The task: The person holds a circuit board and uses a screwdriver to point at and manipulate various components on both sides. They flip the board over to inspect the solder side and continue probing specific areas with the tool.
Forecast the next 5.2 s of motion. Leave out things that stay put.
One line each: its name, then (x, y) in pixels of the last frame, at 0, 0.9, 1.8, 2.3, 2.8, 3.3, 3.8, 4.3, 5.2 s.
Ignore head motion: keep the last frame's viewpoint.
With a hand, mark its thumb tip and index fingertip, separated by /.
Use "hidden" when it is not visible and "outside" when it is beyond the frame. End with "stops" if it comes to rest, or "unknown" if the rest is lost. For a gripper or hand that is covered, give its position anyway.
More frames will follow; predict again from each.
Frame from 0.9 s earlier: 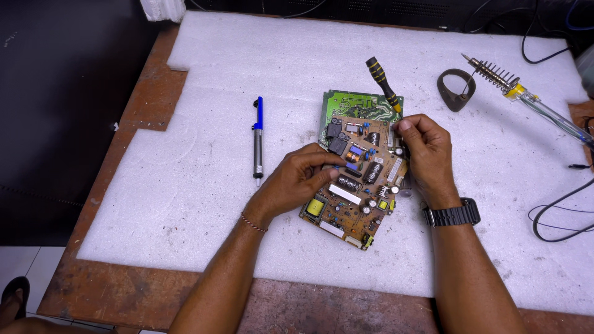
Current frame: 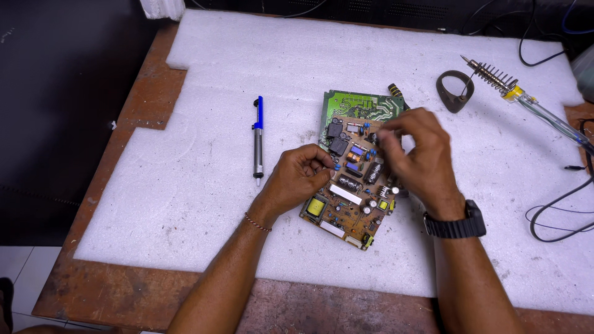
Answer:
left hand: (332, 173)/(333, 168) (333, 173)/(335, 168) (334, 171)/(335, 166) (335, 173)/(334, 166) (336, 171)/(332, 168) (336, 172)/(330, 170) (335, 170)/(334, 169) (337, 171)/(338, 163) (337, 169)/(345, 163)
right hand: (382, 135)/(382, 131) (335, 162)/(341, 163) (344, 165)/(341, 164) (351, 164)/(340, 160) (396, 163)/(386, 158) (402, 164)/(389, 160) (383, 154)/(379, 152) (380, 155)/(377, 151) (376, 154)/(374, 156)

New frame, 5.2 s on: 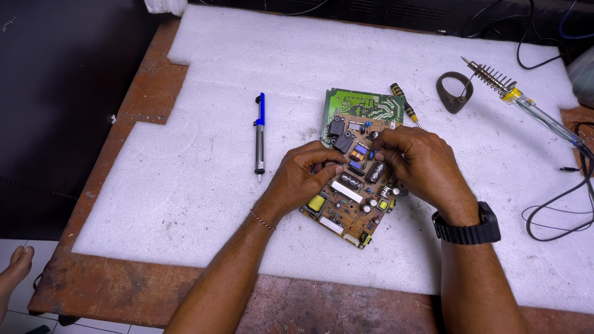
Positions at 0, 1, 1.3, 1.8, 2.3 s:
left hand: (340, 167)/(348, 160) (341, 162)/(336, 153) (337, 159)/(338, 153) (328, 157)/(325, 146) (333, 160)/(334, 152)
right hand: (379, 152)/(376, 154) (397, 154)/(395, 138) (397, 157)/(399, 141) (395, 160)/(395, 149) (395, 162)/(402, 151)

